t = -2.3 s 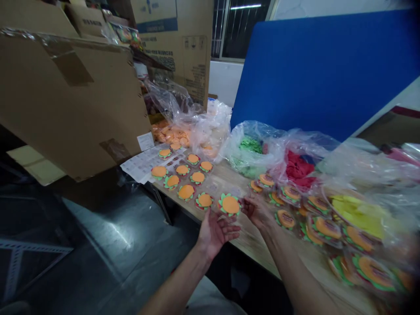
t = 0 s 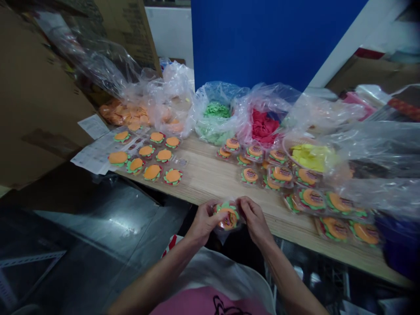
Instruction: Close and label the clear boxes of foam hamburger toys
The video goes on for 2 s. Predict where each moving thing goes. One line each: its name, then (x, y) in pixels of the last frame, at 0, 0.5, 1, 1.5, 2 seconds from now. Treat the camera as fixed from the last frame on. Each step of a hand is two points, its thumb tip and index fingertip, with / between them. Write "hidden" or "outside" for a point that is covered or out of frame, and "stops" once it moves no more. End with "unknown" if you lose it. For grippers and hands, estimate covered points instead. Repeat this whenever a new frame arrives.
left hand: (229, 214)/(229, 206) (225, 209)/(225, 201) (233, 229)/(230, 216) (233, 232)/(234, 223) (236, 231)/(235, 214)
right hand: (241, 202)/(239, 211) (239, 209)/(239, 221) (225, 206)/(229, 210) (233, 212)/(231, 211) (239, 206)/(241, 212)

